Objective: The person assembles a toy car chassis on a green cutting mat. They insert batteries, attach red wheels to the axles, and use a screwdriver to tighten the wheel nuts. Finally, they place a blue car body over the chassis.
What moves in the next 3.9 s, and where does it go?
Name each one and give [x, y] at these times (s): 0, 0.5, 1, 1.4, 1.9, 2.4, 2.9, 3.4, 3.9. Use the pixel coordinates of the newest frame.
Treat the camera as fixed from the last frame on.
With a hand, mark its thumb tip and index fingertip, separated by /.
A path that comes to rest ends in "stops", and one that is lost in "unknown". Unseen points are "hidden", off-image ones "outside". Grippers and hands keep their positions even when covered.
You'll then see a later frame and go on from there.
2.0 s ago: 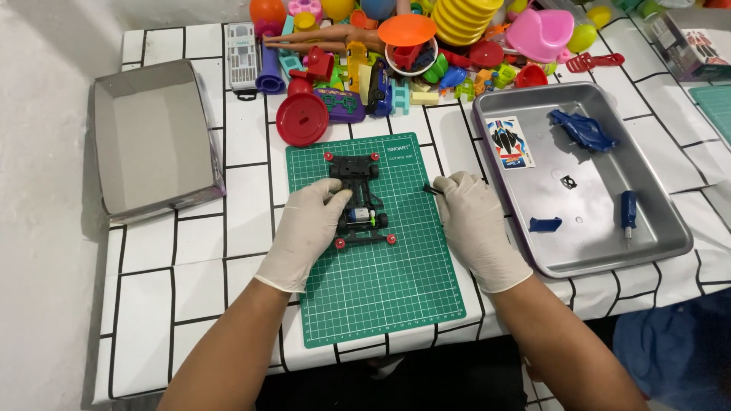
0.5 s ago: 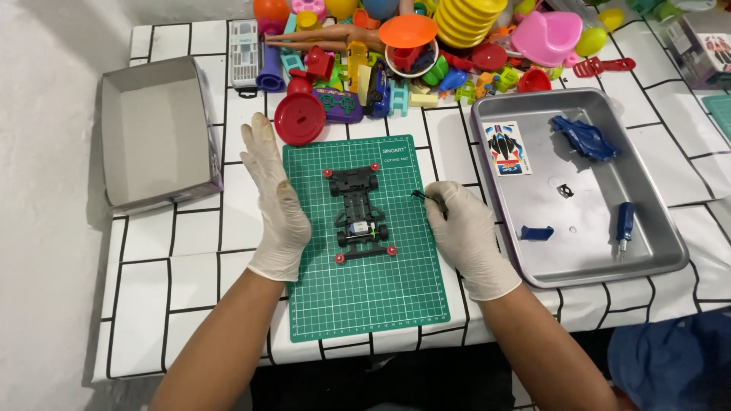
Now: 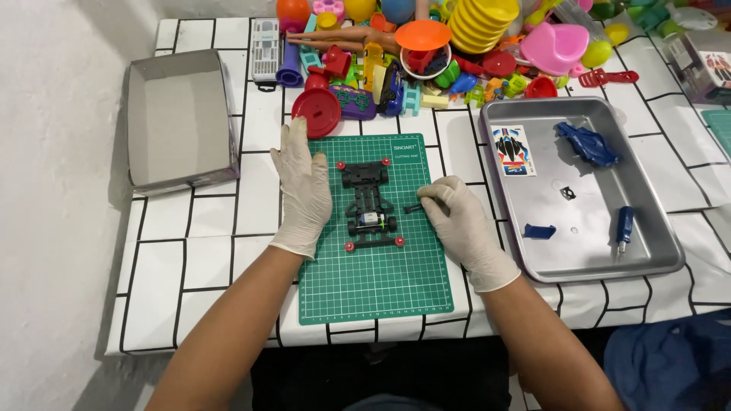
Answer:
blue toy car body: [587, 144] [587, 144] [575, 133] [566, 112] [375, 162] [370, 164] [370, 158] [370, 156] [359, 172]
left hand: [318, 153]/[302, 119] [347, 160]/[337, 145] [347, 159]/[347, 163] [350, 158]/[348, 158] [367, 188]/[353, 153] [360, 178]/[360, 179] [358, 169]/[372, 174] [363, 174]/[370, 167] [349, 170]/[340, 152]
right hand: [426, 201]/[419, 195] [437, 197]/[443, 196] [575, 157]/[570, 152] [559, 146]/[557, 128] [400, 167]/[412, 151] [380, 177]/[386, 150] [407, 186]/[417, 158] [406, 178]/[415, 157] [390, 179]/[399, 157]

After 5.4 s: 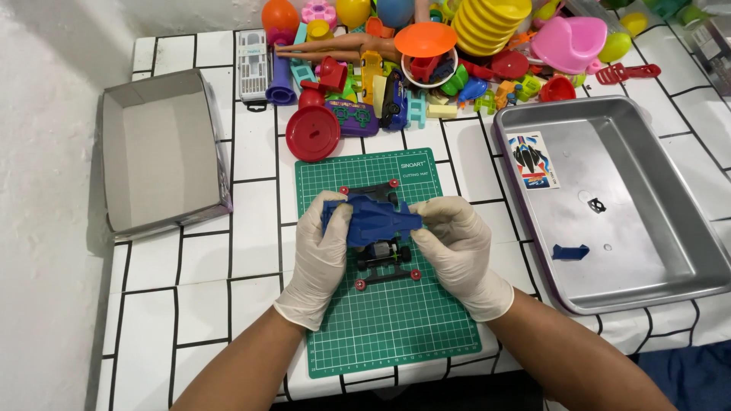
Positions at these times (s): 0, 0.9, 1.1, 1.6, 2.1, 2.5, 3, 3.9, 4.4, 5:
blue toy car body: [372, 220] [382, 237] [378, 232] [371, 221] [365, 215] [362, 211] [369, 203] [393, 230] [394, 210] [355, 213]
left hand: [344, 203]/[351, 212] [368, 209]/[371, 221] [357, 204]/[359, 213] [339, 210]/[342, 206] [334, 202]/[340, 202] [335, 195]/[344, 200] [346, 195]/[354, 200] [361, 209]/[375, 218] [374, 217]/[356, 178] [322, 182]/[321, 169]
right hand: [411, 230]/[418, 209] [411, 260]/[424, 244] [412, 250]/[424, 231] [415, 219]/[418, 200] [404, 209]/[400, 190] [396, 211]/[398, 190] [404, 205]/[406, 185] [372, 262]/[381, 192] [386, 231]/[395, 168] [369, 258]/[369, 197]

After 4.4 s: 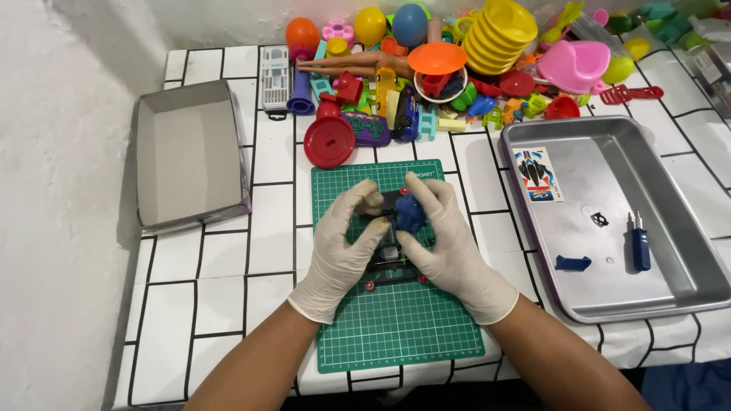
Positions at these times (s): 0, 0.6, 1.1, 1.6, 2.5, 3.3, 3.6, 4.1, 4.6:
blue toy car body: [408, 212] [371, 215] [377, 213] [386, 241] [422, 210] [384, 229] stops
left hand: [389, 218]/[374, 182] [341, 185]/[340, 173] [350, 189]/[351, 184] [373, 210]/[380, 205] [356, 195]/[360, 184] [370, 215]/[371, 184] [370, 214]/[373, 188] [370, 212]/[375, 190] [389, 221]/[379, 193]
right hand: [398, 233]/[410, 173] [382, 258]/[385, 199] [393, 250]/[392, 207] [403, 274]/[409, 237] [418, 251]/[436, 198] [392, 270]/[387, 217] stops

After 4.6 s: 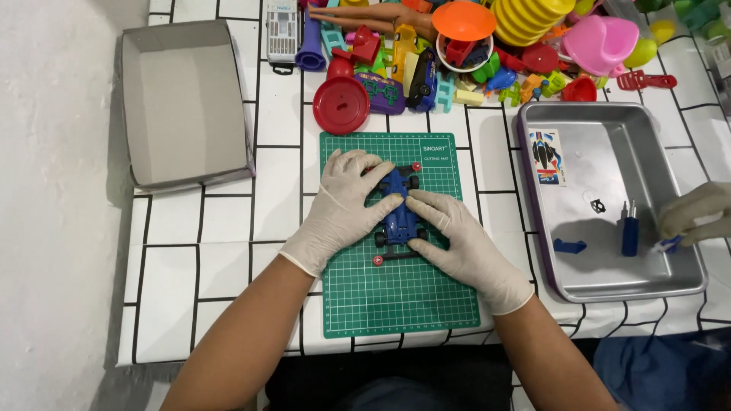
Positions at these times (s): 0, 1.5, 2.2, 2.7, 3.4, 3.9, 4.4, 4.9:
blue toy car body: [396, 209] [398, 212] [398, 212] [400, 211] [392, 187] [356, 157] [364, 157] [370, 170]
small blue spoiler piece: [569, 245] [569, 245] [569, 245] [569, 245] [481, 236] [410, 163] [409, 168] [411, 172]
left hand: [402, 198]/[393, 166] [403, 200]/[394, 170] [416, 220]/[394, 170] [409, 220]/[395, 172] [409, 202]/[376, 135] [364, 152]/[343, 129] [366, 157]/[359, 153] [372, 174]/[372, 172]
right hand: [406, 244]/[403, 198] [411, 242]/[407, 205] [412, 243]/[407, 205] [577, 245]/[570, 216] [474, 232]/[491, 219] [408, 175]/[414, 153] [404, 176]/[408, 170] [405, 181]/[413, 179]

